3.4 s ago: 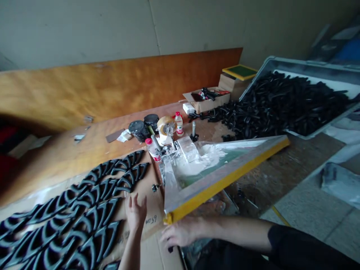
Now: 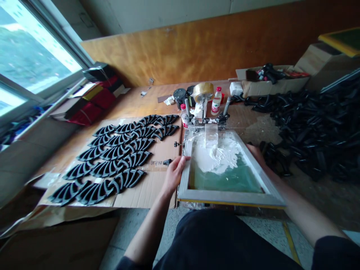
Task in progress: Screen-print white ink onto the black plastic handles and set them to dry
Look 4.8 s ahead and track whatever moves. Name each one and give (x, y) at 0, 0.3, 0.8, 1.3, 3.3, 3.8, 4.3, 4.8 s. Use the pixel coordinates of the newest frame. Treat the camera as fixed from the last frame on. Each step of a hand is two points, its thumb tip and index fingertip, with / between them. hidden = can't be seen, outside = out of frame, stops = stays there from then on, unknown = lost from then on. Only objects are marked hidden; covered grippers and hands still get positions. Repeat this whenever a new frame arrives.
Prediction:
aluminium screen-printing frame: (220, 165) (217, 166) (216, 166) (217, 167) (219, 168) (216, 165) (216, 166) (232, 127)
ink-covered squeegee: (211, 135) (210, 144) (215, 170) (208, 145) (210, 141) (211, 176) (211, 158) (206, 116)
left hand: (184, 157)/(190, 158) (192, 170)/(188, 162) (192, 171)/(189, 164) (191, 168)/(187, 159) (189, 166)/(189, 160) (192, 171)/(189, 163) (192, 170)/(188, 162) (171, 135)/(184, 131)
right hand: (233, 150)/(233, 152) (211, 148)/(209, 141) (215, 172)/(213, 174) (208, 147)/(204, 136) (238, 143)/(234, 139) (216, 173)/(212, 176) (210, 163)/(205, 158) (227, 152)/(228, 152)

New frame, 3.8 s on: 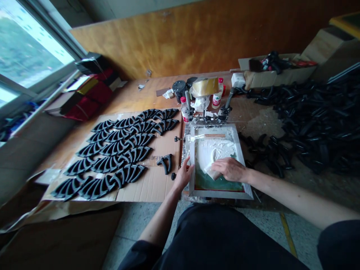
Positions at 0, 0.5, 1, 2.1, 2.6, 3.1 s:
aluminium screen-printing frame: (217, 160) (217, 161) (236, 120) (238, 118) (225, 155) (218, 161)
ink-covered squeegee: (213, 170) (213, 152) (207, 109) (207, 109) (207, 109) (210, 152)
black plastic handle: hidden hidden (213, 161) hidden (159, 169) (159, 169)
left hand: (193, 165)/(190, 158) (193, 164)/(189, 157) (172, 129)/(185, 125) unknown
right hand: (218, 167)/(214, 170) (211, 157)/(207, 153) (229, 147)/(230, 146) (215, 162)/(218, 159) unknown

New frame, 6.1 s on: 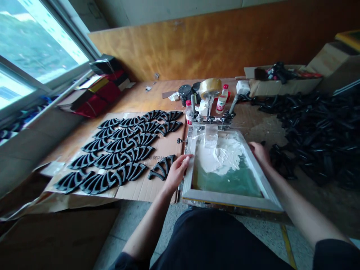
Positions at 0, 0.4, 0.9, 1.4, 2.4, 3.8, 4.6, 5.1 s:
aluminium screen-printing frame: (222, 165) (218, 165) (218, 165) (228, 155) (233, 130) stops
ink-covered squeegee: (211, 137) (210, 153) (214, 175) (213, 116) stops
black plastic handle: (172, 160) (172, 160) (172, 160) (172, 160) (172, 160) (164, 155) (175, 138) (177, 139)
black plastic handle: (166, 164) (166, 164) (166, 164) (166, 164) (166, 164) (166, 164) (171, 140) (172, 140)
black plastic handle: (160, 169) (160, 169) (160, 169) (160, 169) (160, 169) (151, 161) (163, 138) (168, 141)
black plastic handle: (155, 174) (155, 174) (155, 174) (155, 174) (155, 174) (146, 166) (158, 140) (163, 142)
black plastic handle: hidden hidden hidden hidden (151, 185) (142, 173) (152, 143) (157, 144)
black plastic handle: hidden hidden hidden hidden (253, 150) (215, 164) stops
left hand: (189, 158)/(192, 155) (195, 169)/(191, 161) (195, 169)/(192, 161) (180, 144)/(191, 145) (154, 179)/(161, 186) (166, 168)/(164, 166) (169, 147)/(169, 141) (176, 143)/(177, 142)

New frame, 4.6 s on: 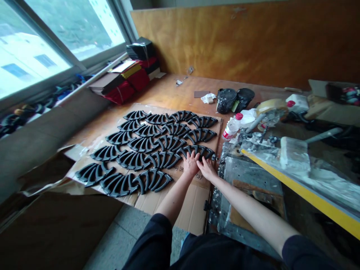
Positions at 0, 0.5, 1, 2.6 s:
aluminium screen-printing frame: (312, 184) (312, 184) (297, 217) (349, 178)
left hand: (201, 161)/(200, 154) (221, 168)/(218, 164) (265, 202)/(262, 198) (285, 185)/(277, 173)
right hand: (196, 162)/(201, 157) (248, 222)/(244, 198) (346, 201)/(331, 191) (294, 200)/(293, 199)

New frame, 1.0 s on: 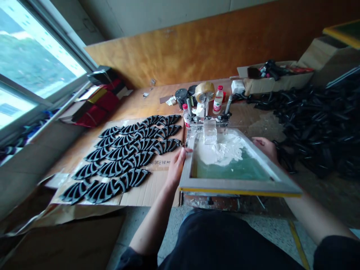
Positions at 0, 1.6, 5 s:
aluminium screen-printing frame: (225, 159) (234, 121) (238, 122)
left hand: (184, 149)/(192, 151) (179, 131)/(188, 130) (165, 177)/(168, 181)
right hand: (250, 138)/(246, 136) (227, 151)/(230, 151) (224, 162)/(223, 158)

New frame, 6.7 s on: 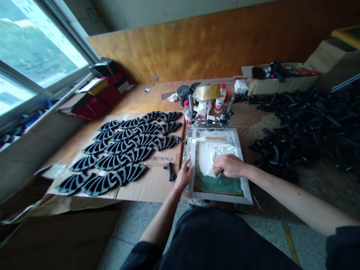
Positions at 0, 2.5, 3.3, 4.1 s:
aluminium screen-printing frame: (217, 164) (222, 164) (218, 163) (235, 130)
ink-covered squeegee: (217, 170) (209, 136) (214, 162) (208, 117)
left hand: (193, 166)/(191, 160) (186, 158)/(191, 156) (193, 168)/(190, 161) (176, 127)/(187, 125)
right hand: (219, 168)/(214, 171) (240, 149)/(234, 149) (216, 165)/(212, 167) (232, 145)/(234, 147)

